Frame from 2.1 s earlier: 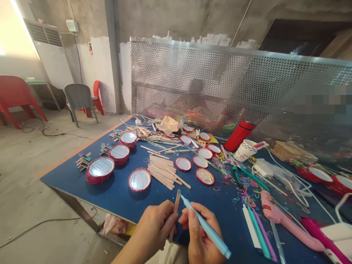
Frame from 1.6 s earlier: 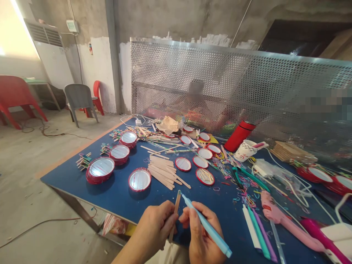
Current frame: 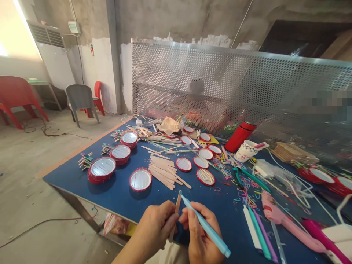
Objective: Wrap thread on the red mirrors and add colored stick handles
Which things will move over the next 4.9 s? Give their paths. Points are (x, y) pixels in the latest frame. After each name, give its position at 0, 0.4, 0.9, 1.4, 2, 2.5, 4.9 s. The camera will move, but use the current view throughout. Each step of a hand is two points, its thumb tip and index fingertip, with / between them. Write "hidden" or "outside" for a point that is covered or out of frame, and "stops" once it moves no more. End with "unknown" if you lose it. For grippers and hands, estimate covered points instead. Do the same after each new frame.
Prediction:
light blue marker: (206, 226) (205, 227) (203, 226) (203, 225) (202, 225) (203, 225) (206, 199)
purple marker: (266, 235) (266, 235) (266, 235) (266, 235) (266, 235) (266, 235) (249, 210)
left hand: (175, 213)/(173, 224) (175, 212)/(173, 223) (175, 213)/(171, 224) (175, 211)/(172, 223) (176, 212)/(172, 223) (175, 211)/(172, 223) (178, 206)/(172, 215)
right hand: (193, 210)/(189, 205) (192, 210)/(188, 207) (191, 210)/(186, 207) (191, 209)/(189, 206) (192, 209)/(189, 205) (192, 209)/(189, 205) (250, 203)/(255, 205)

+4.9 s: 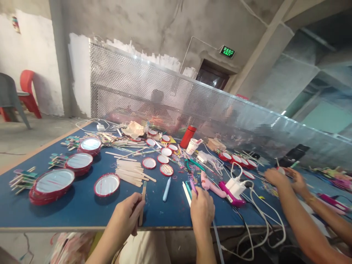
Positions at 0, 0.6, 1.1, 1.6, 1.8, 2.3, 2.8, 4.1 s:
purple marker: (193, 186) (170, 192) (165, 204) (157, 208) stops
right hand: (194, 182)/(197, 184) (163, 202)/(168, 181) (162, 196)/(155, 196) (153, 201)/(150, 200) stops

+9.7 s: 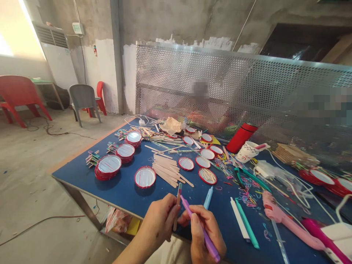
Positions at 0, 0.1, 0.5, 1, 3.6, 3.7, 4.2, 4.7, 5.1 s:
purple marker: (200, 228) (200, 227) (198, 227) (200, 228) (241, 166) (226, 173) (202, 222) (197, 224) (198, 223)
right hand: (194, 211)/(188, 209) (194, 211)/(188, 209) (193, 211)/(186, 209) (195, 212)/(190, 209) (230, 160)/(229, 159) (218, 163)/(211, 161) (198, 200)/(196, 206) (189, 206)/(188, 208) (189, 206)/(189, 207)

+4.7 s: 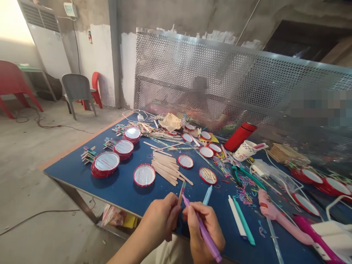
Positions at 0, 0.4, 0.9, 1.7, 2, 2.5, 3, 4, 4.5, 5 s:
purple marker: (202, 228) (202, 226) (201, 226) (205, 226) (210, 229) (222, 212) (220, 201) stops
teal marker: (244, 220) (244, 220) (244, 220) (244, 220) (244, 220) (240, 212) (237, 206) (214, 221) (215, 222) (225, 237)
right hand: (190, 206)/(189, 208) (189, 206)/(189, 206) (189, 205)/(189, 207) (193, 204)/(191, 207) (196, 205)/(193, 205) (231, 207)/(216, 194) (245, 213)/(242, 206) (204, 206)/(196, 200) (208, 208)/(206, 199) (214, 215)/(211, 208)

